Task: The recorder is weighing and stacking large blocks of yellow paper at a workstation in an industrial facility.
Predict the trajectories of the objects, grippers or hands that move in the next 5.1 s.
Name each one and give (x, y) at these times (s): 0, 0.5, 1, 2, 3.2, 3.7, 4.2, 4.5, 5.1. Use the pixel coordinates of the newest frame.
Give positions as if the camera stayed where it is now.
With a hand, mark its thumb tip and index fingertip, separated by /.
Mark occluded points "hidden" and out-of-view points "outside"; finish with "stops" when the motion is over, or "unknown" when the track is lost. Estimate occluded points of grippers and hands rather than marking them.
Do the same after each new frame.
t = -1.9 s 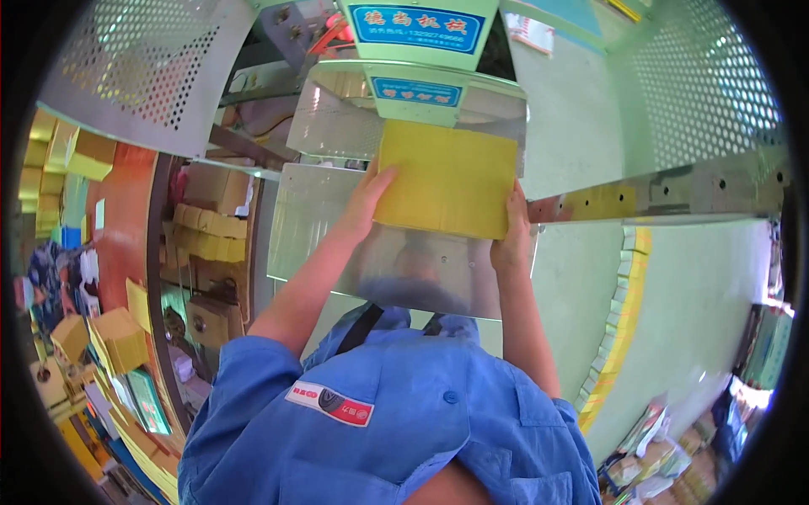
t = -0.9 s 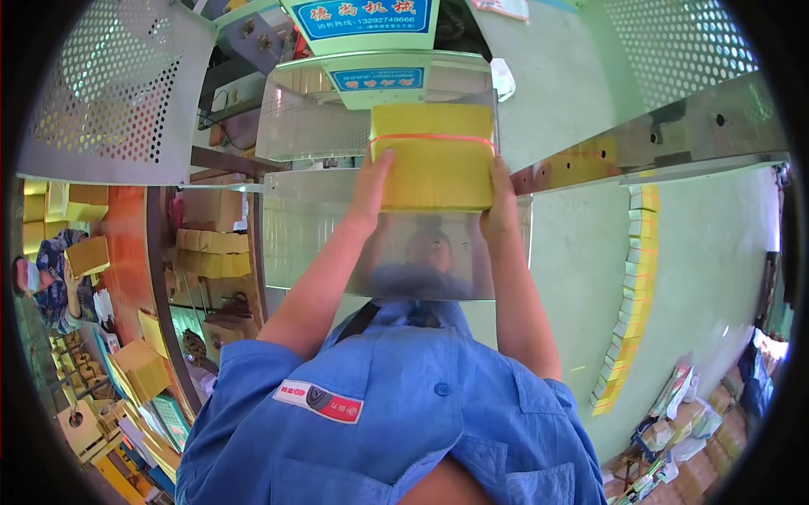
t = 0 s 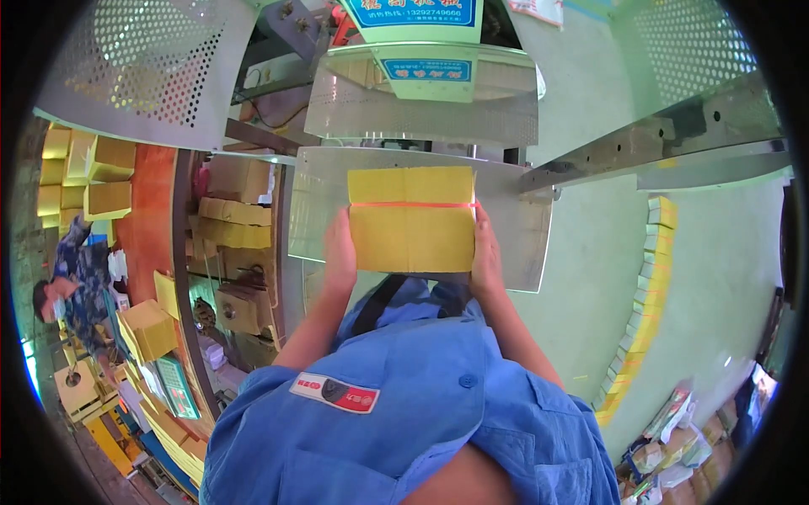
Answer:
yellow paper block: (412, 220) (414, 218) (411, 218) (430, 192) (415, 190) (448, 262) (573, 423) (604, 450) (607, 467)
left hand: (346, 212)/(361, 209) (354, 213)/(358, 208) (352, 220)/(352, 219) (361, 208)/(373, 199) (359, 177)/(368, 164) (419, 234)/(435, 229) (594, 419)/(595, 409) (621, 444)/(620, 437) (623, 450)/(616, 451)
right hand: (481, 221)/(473, 202) (481, 216)/(475, 206) (481, 222)/(478, 213) (499, 212)/(494, 195) (486, 174)/(475, 165) (517, 284)/(512, 263) (574, 435)/(571, 419) (591, 464)/(593, 457) (600, 483)/(599, 478)

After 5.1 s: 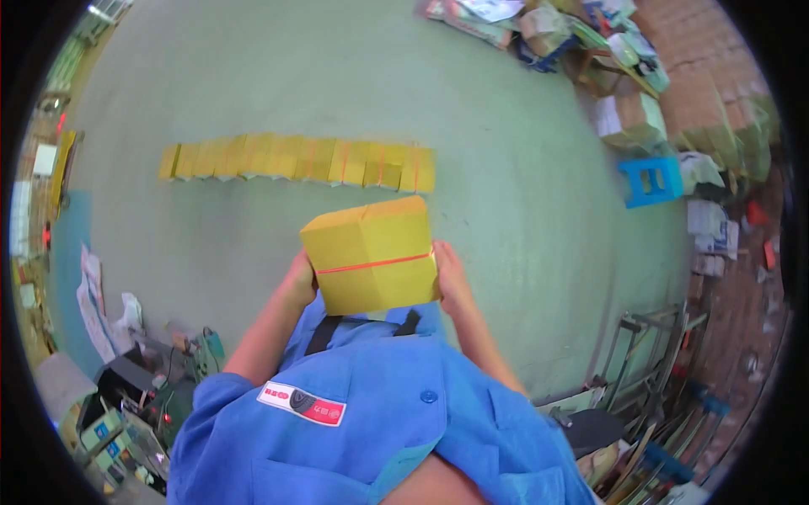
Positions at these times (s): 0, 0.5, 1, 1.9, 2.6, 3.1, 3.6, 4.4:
yellow paper block: (372, 256) (434, 199) (460, 183) (446, 178) hidden hidden hidden hidden
left hand: (321, 238)/(338, 240) (394, 201)/(409, 200) (444, 197)/(453, 199) (367, 280)/(368, 289) (437, 343)/(435, 334) (452, 367)/(456, 364) (363, 448)/(359, 445) outside
right hand: (437, 245)/(427, 242) (467, 172)/(459, 174) (462, 157)/(459, 163) (464, 189)/(467, 190) (392, 203)/(396, 202) (257, 338)/(255, 338) (223, 421)/(223, 417) (242, 499)/(243, 496)

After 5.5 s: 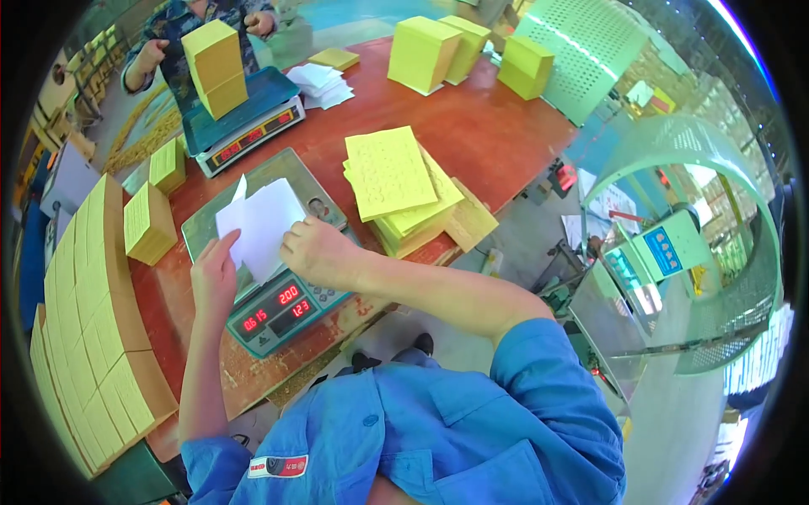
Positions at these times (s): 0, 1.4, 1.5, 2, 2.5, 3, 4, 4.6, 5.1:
yellow paper block: (525, 67) (525, 67) (525, 67) (525, 67) (525, 67) (523, 71) (533, 158) (609, 323) (598, 339)
white paper sheet: (235, 217) (333, 122) (381, 97) (530, 33) (520, 48) (522, 55) (539, 137) (606, 307) hidden
white paper sheet: (268, 227) (377, 188) (421, 163) (513, 120) (551, 127) (539, 97) (538, 219) (634, 365) (622, 367)
left hand: (224, 258)/(235, 232) (337, 163)/(327, 162) (377, 133)/(365, 135) (530, 24)/(525, 10) (506, 31)/(505, 33) (522, 46)/(513, 43) (553, 122)/(557, 117) (615, 292)/(615, 274) (596, 303)/(590, 302)
right hand: (300, 258)/(298, 252) (422, 144)/(428, 130) (466, 132)/(464, 106) (520, 114)/(510, 105) (553, 115)/(549, 116) (544, 88)/(543, 87) (537, 199)/(530, 198) (636, 354)/(632, 350) (621, 368)/(620, 361)

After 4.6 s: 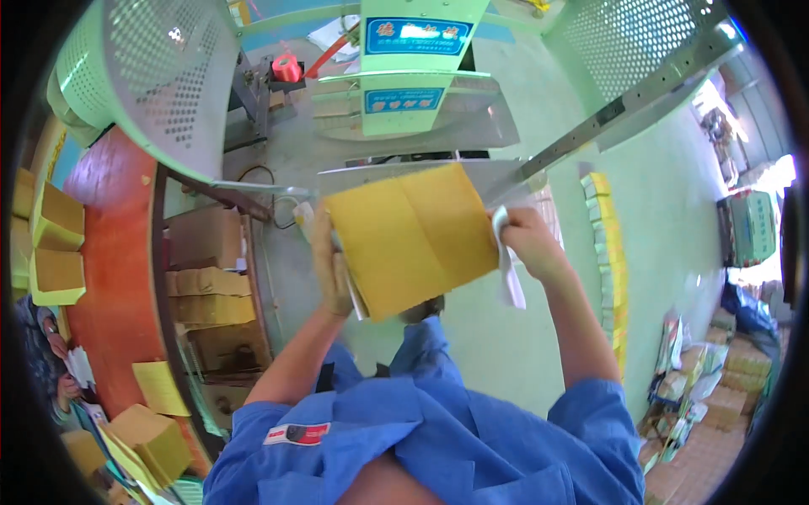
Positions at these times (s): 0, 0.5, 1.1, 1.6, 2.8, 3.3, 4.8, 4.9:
yellow paper block: (411, 240) (438, 236) (440, 237) (453, 235) (464, 181) (480, 179) (486, 176) (485, 173)
white paper sheet: (508, 259) (509, 226) (493, 209) (514, 224) hidden hidden hidden hidden
left hand: (338, 250)/(324, 208) (368, 231)/(370, 222) (378, 244)/(392, 236) (392, 235)/(393, 225) (409, 208)/(406, 202) (445, 206)/(433, 197) (444, 188)/(440, 183) (432, 186)/(428, 179)
right hand: (498, 235)/(488, 234) (510, 227)/(498, 220) (500, 222)/(496, 206) (520, 210)/(498, 213) (541, 178)/(531, 158) (552, 178)/(552, 172) (539, 195)/(541, 175) (537, 197)/(538, 177)

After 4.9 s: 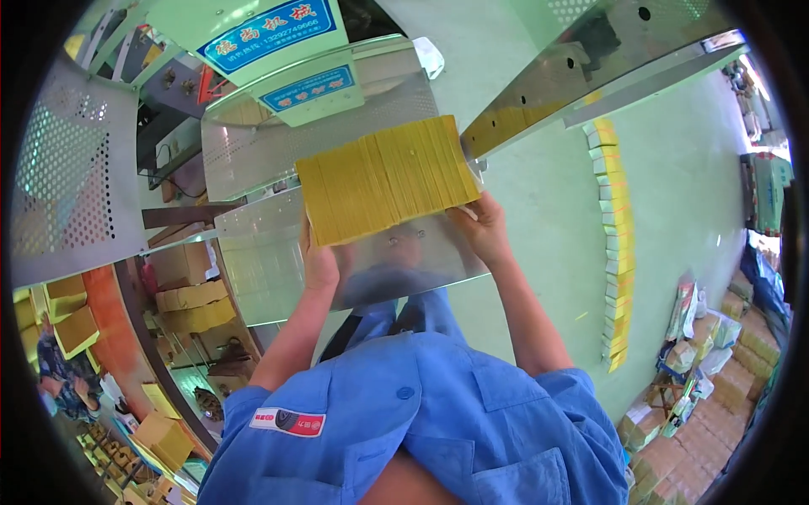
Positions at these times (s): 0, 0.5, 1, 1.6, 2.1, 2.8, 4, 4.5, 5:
yellow paper block: (388, 181) (359, 232) (353, 237) (364, 236) (354, 195) (357, 162) (346, 185) (340, 234) (345, 228)
left hand: (309, 221)/(316, 204) (276, 243)/(304, 243) (275, 252)/(296, 243) (284, 247)/(307, 236) (280, 200)/(304, 186) (297, 175)/(312, 161) (289, 211)/(304, 194) (286, 260)/(280, 252) (274, 249)/(278, 245)
right hand: (449, 212)/(452, 184) (429, 221)/(430, 221) (426, 219)/(422, 218) (437, 208)/(423, 188) (434, 172)/(414, 155) (423, 140)/(408, 129) (416, 163)/(398, 162) (410, 214)/(402, 203) (415, 202)/(412, 188)

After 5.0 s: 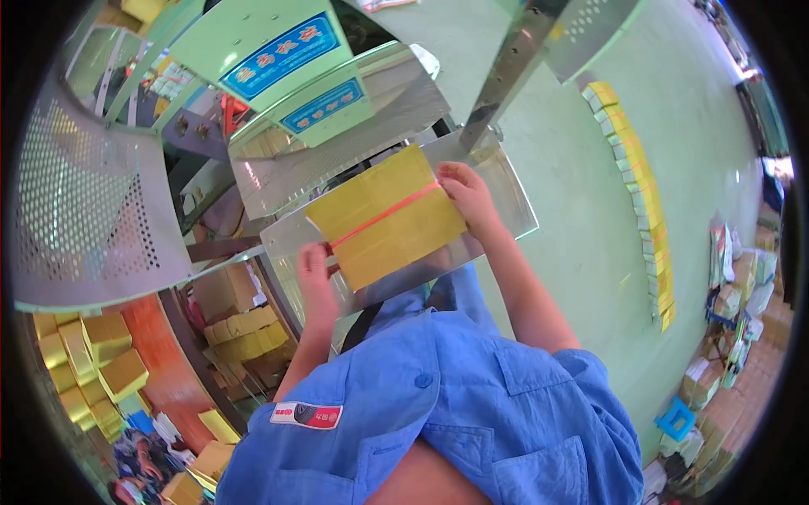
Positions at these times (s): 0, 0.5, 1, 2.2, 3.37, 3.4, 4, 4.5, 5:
yellow paper block: (386, 217) (443, 253) (634, 309) (677, 151) (583, 75) (582, 77) (582, 79) (582, 79) hidden
left hand: (322, 249)/(324, 246) (436, 216)/(444, 211) (643, 270)/(636, 274) (665, 131)/(662, 135) (571, 67)/(572, 75) (571, 70)/(572, 79) (575, 91)/(564, 87) (618, 257)/(614, 268) (653, 240)/(649, 243)
right hand: (445, 181)/(440, 170) (503, 238)/(496, 227) (646, 325)/(643, 313) (684, 143)/(676, 141) (589, 70)/(586, 69) (588, 73)/(586, 72) (597, 80)/(600, 74) (651, 172)/(648, 171) (601, 102)/(598, 103)

